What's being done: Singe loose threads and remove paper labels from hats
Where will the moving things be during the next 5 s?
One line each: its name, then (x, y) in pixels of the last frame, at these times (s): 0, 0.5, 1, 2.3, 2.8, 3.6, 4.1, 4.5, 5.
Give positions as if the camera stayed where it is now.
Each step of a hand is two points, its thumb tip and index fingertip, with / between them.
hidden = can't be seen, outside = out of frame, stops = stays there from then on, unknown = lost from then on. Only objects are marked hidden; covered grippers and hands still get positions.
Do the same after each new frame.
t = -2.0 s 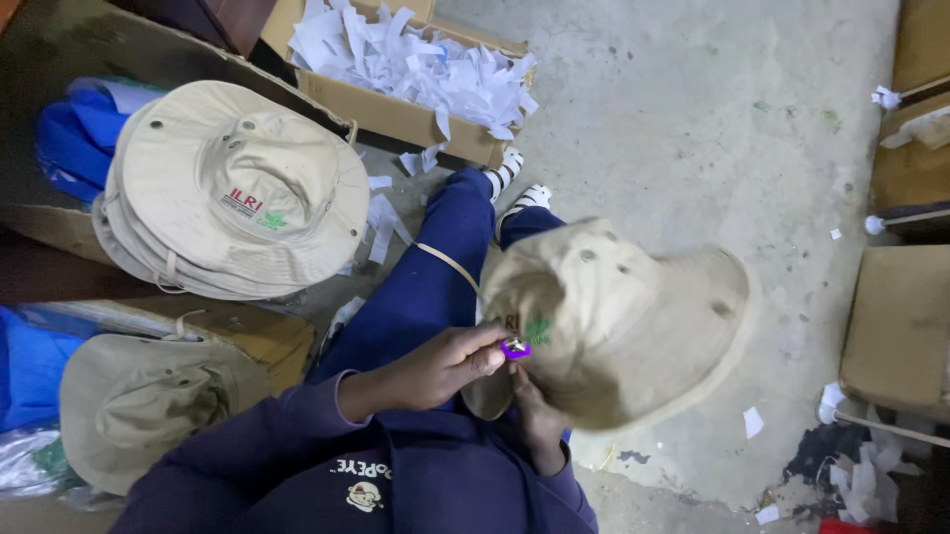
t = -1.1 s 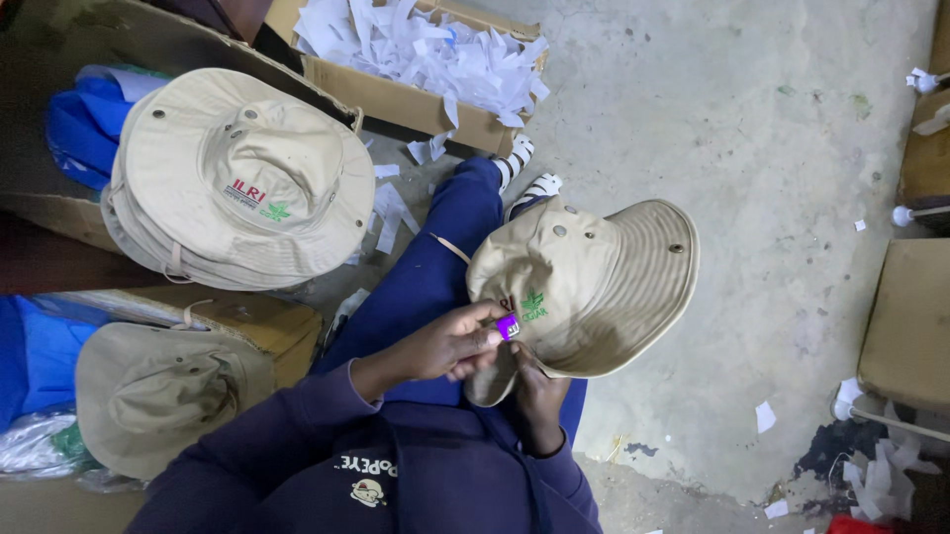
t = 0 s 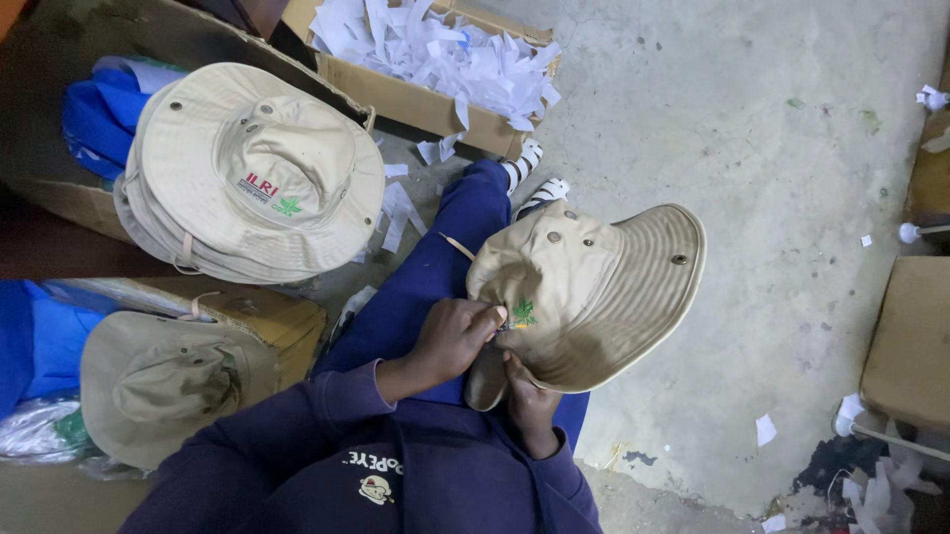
khaki embroidered bucket hat: (579, 297) (575, 297) (577, 297) (576, 294) (575, 291) (561, 283) (588, 297) (595, 300) (589, 294)
purple lighter: (497, 325) (495, 315) (495, 299) (505, 323) (516, 303) (447, 184) (497, 321) (508, 314) (524, 303)
left hand: (506, 315)/(484, 347) (506, 298)/(485, 334) (496, 291)/(480, 324) (510, 321)/(494, 334) (527, 329)/(512, 344) (468, 202)/(479, 207) (502, 320)/(485, 341) (501, 309)/(485, 331) (517, 301)/(508, 324)
right hand: (502, 367)/(522, 351) (501, 369)/(526, 351) (500, 365)/(522, 351) (512, 364)/(519, 355) (513, 373)/(512, 373) (516, 382)/(517, 370) (540, 378)/(553, 332) (531, 377)/(530, 362) (513, 383)/(500, 373)

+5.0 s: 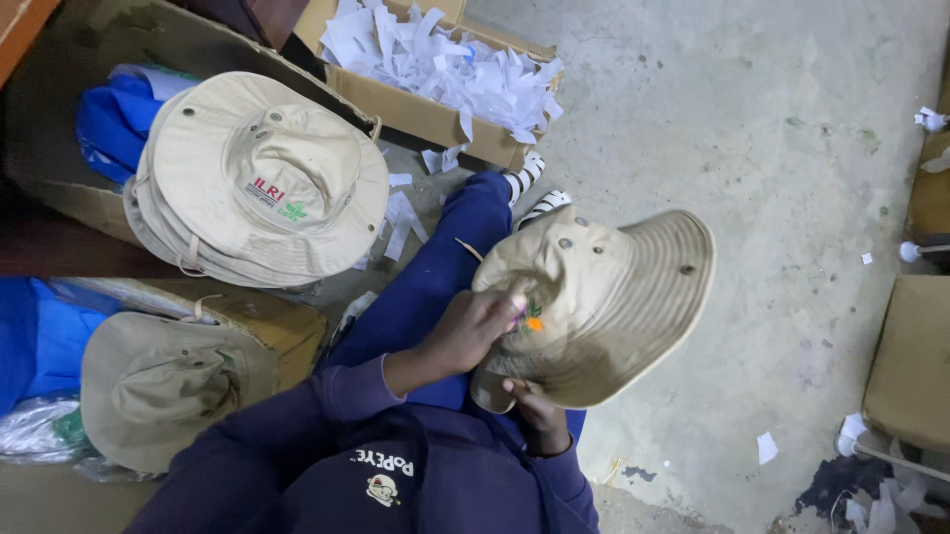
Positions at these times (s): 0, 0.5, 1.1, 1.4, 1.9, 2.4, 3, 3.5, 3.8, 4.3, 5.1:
khaki embroidered bucket hat: (588, 304) (575, 287) (587, 298) (518, 225) (472, 277) (480, 295) (490, 288) (510, 275) (511, 277) (512, 276) (519, 272)
purple lighter: (522, 310) (477, 241) (465, 247) (428, 233) (400, 330) (474, 324) (451, 288) (507, 291) (513, 298) (509, 302) (469, 249)
white backing paper: hidden hidden hidden hidden (476, 318) (489, 337) (501, 324) (523, 319) (523, 315) (510, 320) (492, 280)
left hand: (515, 308)/(506, 330) (495, 270)/(479, 254) (466, 258)/(475, 257) (459, 253)/(445, 250) (444, 326)/(433, 319) (463, 316)/(469, 318) (478, 302)/(473, 300) (509, 310)/(510, 300) (512, 312)/(511, 306) (509, 321)/(506, 318) (478, 276)/(476, 259)
right hand: (511, 392)/(499, 381) (546, 359)/(549, 349) (626, 426)/(647, 404) (489, 370)/(493, 325) (488, 399)/(475, 374) (510, 433)/(497, 390) (513, 332)/(516, 323) (529, 321)/(535, 310) (512, 320)/(527, 306) (509, 331)/(514, 322) (520, 324)/(518, 296)

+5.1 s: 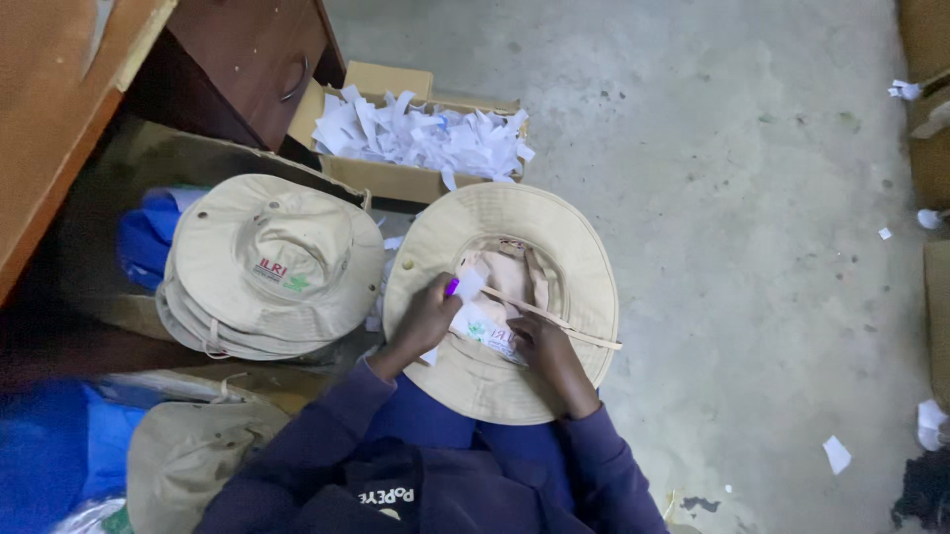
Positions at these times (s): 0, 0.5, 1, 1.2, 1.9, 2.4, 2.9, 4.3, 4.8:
khaki embroidered bucket hat: (502, 300) (498, 297) (502, 292) (508, 291) (508, 291) (511, 290) (522, 289) (515, 285) (516, 285)
purple lighter: (451, 286) (445, 311) (445, 300) (452, 297) (464, 333) (454, 302) (494, 422) (507, 313) (509, 318)
white backing paper: (478, 311) (472, 317) (466, 300) (474, 302) (498, 328) (482, 308) (511, 433) (521, 312) (525, 317)
left hand: (462, 309)/(461, 294) (448, 328)/(449, 317) (462, 320)/(454, 308) (465, 317)/(463, 304) (476, 336)/(470, 332) (472, 318)/(473, 308) (510, 418)/(515, 406) (526, 337)/(513, 325) (513, 333)/(515, 326)
right hand: (512, 348)/(506, 322) (514, 353)/(493, 327) (469, 307)/(476, 310) (477, 304)/(476, 301) (515, 269)/(510, 269) (473, 327)/(472, 316) (479, 316)/(473, 310) (520, 334)/(522, 333) (520, 336)/(521, 345)

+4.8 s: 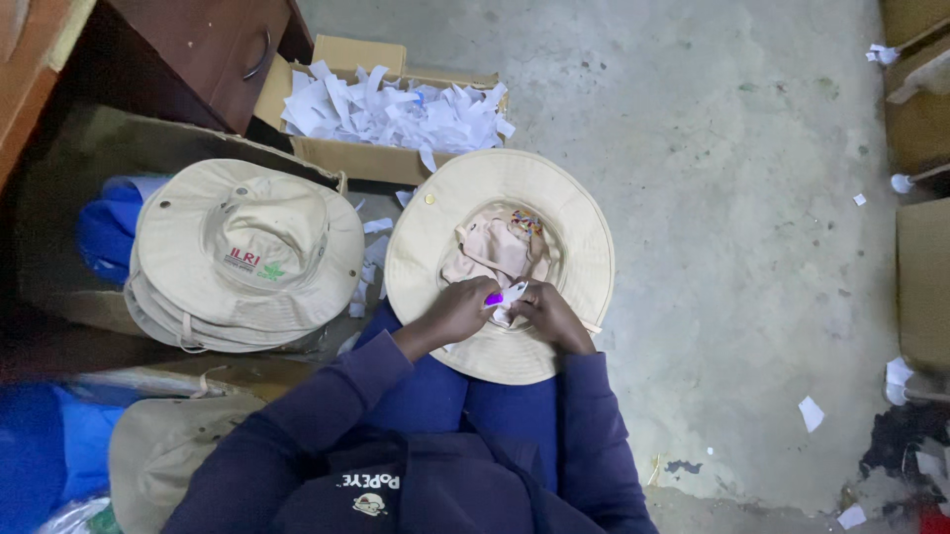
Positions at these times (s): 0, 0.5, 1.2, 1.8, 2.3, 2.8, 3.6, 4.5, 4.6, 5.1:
khaki embroidered bucket hat: (499, 264) (500, 258) (494, 267) (495, 273) (495, 268) (487, 276) (484, 259) (488, 254) (480, 259) (489, 266)
purple lighter: (493, 298) (500, 310) (487, 342) (472, 302) (462, 304) (439, 280) hidden (462, 291) (455, 305) (416, 257)
white backing paper: (509, 297) (522, 310) (505, 345) (491, 297) (482, 301) (457, 282) (401, 250) (474, 290) (464, 299) (425, 267)
left hand: (498, 314)/(500, 306) (500, 319)/(505, 317) (505, 350)/(495, 338) (491, 316)/(484, 319) (495, 312)/(478, 320) (469, 286)/(453, 297) (421, 265)/(412, 270) (454, 314)/(463, 306) (453, 324)/(461, 316) (449, 261)/(447, 267)
right hand: (505, 316)/(506, 325) (514, 310)/(505, 315) (578, 242)/(570, 254) (496, 320)/(492, 315) (496, 320)/(500, 325) (461, 351)/(473, 303) (461, 326)/(469, 330) (492, 279)/(491, 285) (542, 250)/(537, 256) (476, 264)/(470, 247)

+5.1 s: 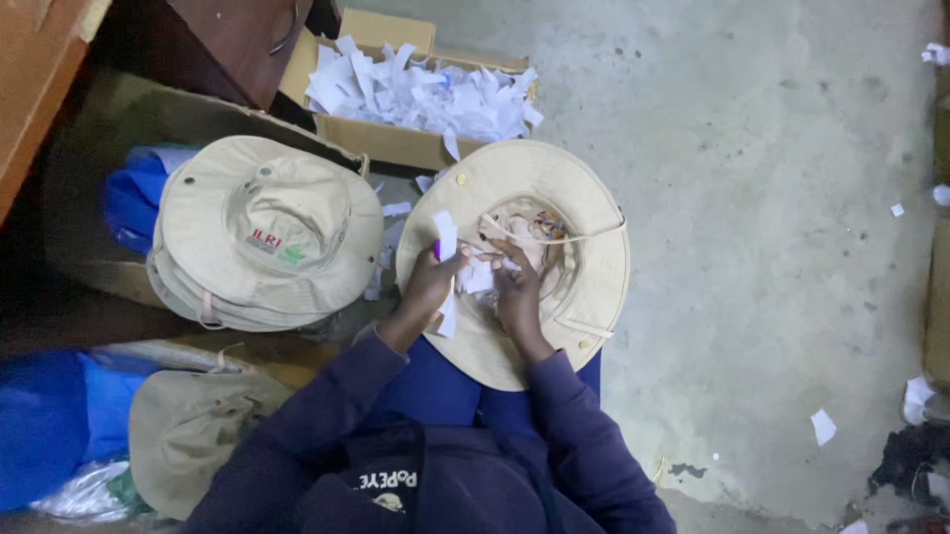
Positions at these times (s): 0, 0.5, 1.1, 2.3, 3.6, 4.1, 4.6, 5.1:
khaki embroidered bucket hat: (512, 263) (510, 212) (523, 159) (479, 237) (73, 532) outside stops
purple lighter: (438, 249) (420, 141) (402, 34) hidden (134, 413) (297, 225) (327, 201) (498, 276)
white backing paper: (447, 260) (412, 197) (408, 27) hidden hidden hidden hidden hidden
khaki embroidered bucket hat: (270, 224) (270, 224) (270, 224) (270, 224) (270, 224) (275, 231) (368, 131) (603, 260)
left hand: (471, 256)/(469, 260) (444, 177)/(437, 182) (409, 28)/(399, 39) (417, 222)/(418, 199) (141, 428)/(137, 448) (311, 250)/(288, 202) (331, 186)/(333, 188) (521, 273)/(501, 284)
right hand: (499, 260)/(494, 242) (460, 284)/(489, 226) (447, 287)/(465, 244) (461, 272)/(466, 258) (465, 270)/(454, 270) (458, 292)/(448, 287) (518, 306)/(490, 259) (645, 350)/(607, 316)

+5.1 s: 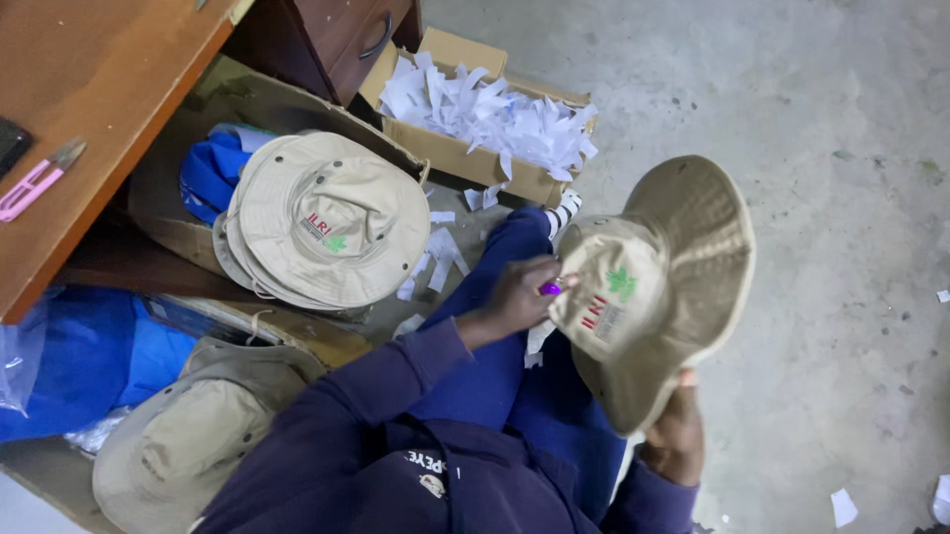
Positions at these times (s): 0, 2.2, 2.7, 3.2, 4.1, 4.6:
purple lighter: (551, 288) hidden (124, 87) hidden hidden hidden
khaki embroidered bucket hat: (650, 289) (541, 286) (567, 285) stops
pink thread snips: (37, 181) hidden (504, 296) (505, 303) stops
right hand: (682, 380)/(646, 344) (546, 338)/(546, 312) (559, 332)/(563, 312) (555, 332)/(554, 308) (558, 327)/(541, 312) (560, 334)/(542, 316)

